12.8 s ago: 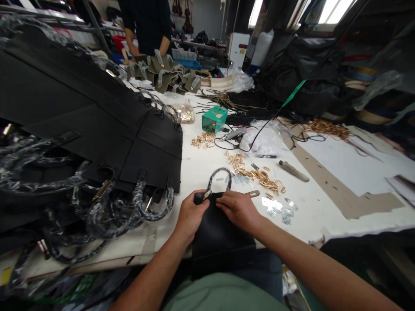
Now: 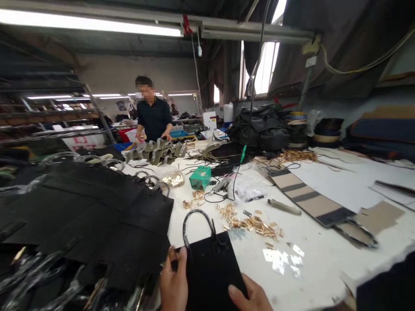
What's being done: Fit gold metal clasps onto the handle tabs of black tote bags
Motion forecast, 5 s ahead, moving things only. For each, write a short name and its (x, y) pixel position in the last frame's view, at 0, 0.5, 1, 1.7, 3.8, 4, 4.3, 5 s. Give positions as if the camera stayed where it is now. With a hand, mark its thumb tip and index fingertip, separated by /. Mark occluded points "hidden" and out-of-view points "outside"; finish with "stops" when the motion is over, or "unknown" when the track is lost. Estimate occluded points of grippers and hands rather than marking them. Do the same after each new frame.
black tote bag panel with wrapped handle: (211, 275) (217, 270) (218, 277) hidden (210, 260) (209, 261) (209, 259) (217, 280)

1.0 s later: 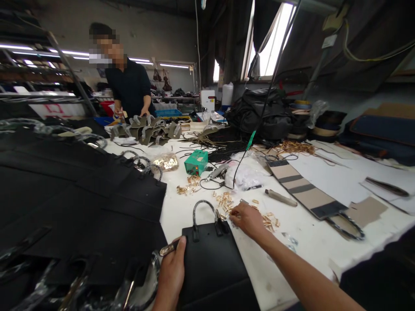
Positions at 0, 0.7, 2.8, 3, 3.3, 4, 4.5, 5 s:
black tote bag panel with wrapped handle: (214, 268) hidden (206, 252) (206, 254) (205, 251) (213, 272) (206, 252) (216, 283)
right hand: (233, 215)/(232, 214) (218, 215)/(217, 218) (208, 181)/(204, 180) (227, 204)/(224, 202) (234, 205)/(233, 206) (235, 205)/(234, 199) (234, 204)/(231, 202) (254, 229)/(251, 230)

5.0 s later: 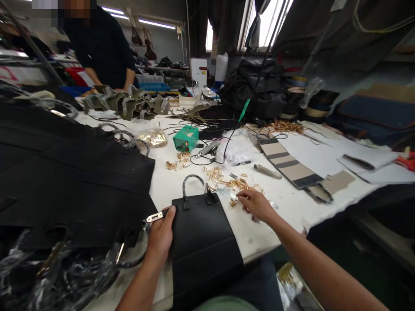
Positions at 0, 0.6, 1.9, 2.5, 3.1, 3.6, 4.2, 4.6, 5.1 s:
black tote bag panel with wrapped handle: (203, 242) (203, 240) (196, 248) (189, 249) (190, 249) (190, 251) (193, 252) (201, 249) (201, 248)
small gold metal clasp: (233, 203) (232, 197) (187, 206) (184, 208) (181, 209) (181, 208) (178, 210) (177, 211) (175, 203)
right hand: (239, 197)/(237, 199) (234, 201)/(232, 200) (189, 209)/(187, 203) (182, 212)/(182, 204) (180, 214)/(179, 209) (180, 212)/(180, 206) (177, 213)/(180, 213) (234, 205)/(233, 203) (227, 215)/(226, 209)

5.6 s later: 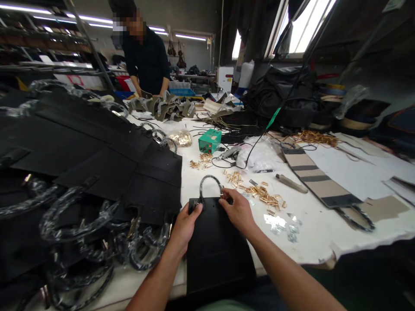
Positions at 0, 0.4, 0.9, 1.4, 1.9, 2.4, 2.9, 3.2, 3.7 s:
small gold metal clasp: (196, 204) (194, 206) (202, 210) (203, 209) (203, 209) stops
small gold metal clasp: (224, 195) (225, 191) (237, 208) (235, 213) (237, 212) (238, 212) stops
left hand: (201, 206)/(203, 205) (200, 205)/(202, 206) (208, 210)/(210, 211) stops
right hand: (223, 200)/(221, 192) (226, 191)/(228, 186) (237, 212)/(231, 208) (237, 216)/(234, 213) (240, 218)/(235, 219) (241, 215)/(239, 213) (241, 216)/(241, 215) (242, 215)/(235, 207) (242, 214)/(234, 206)

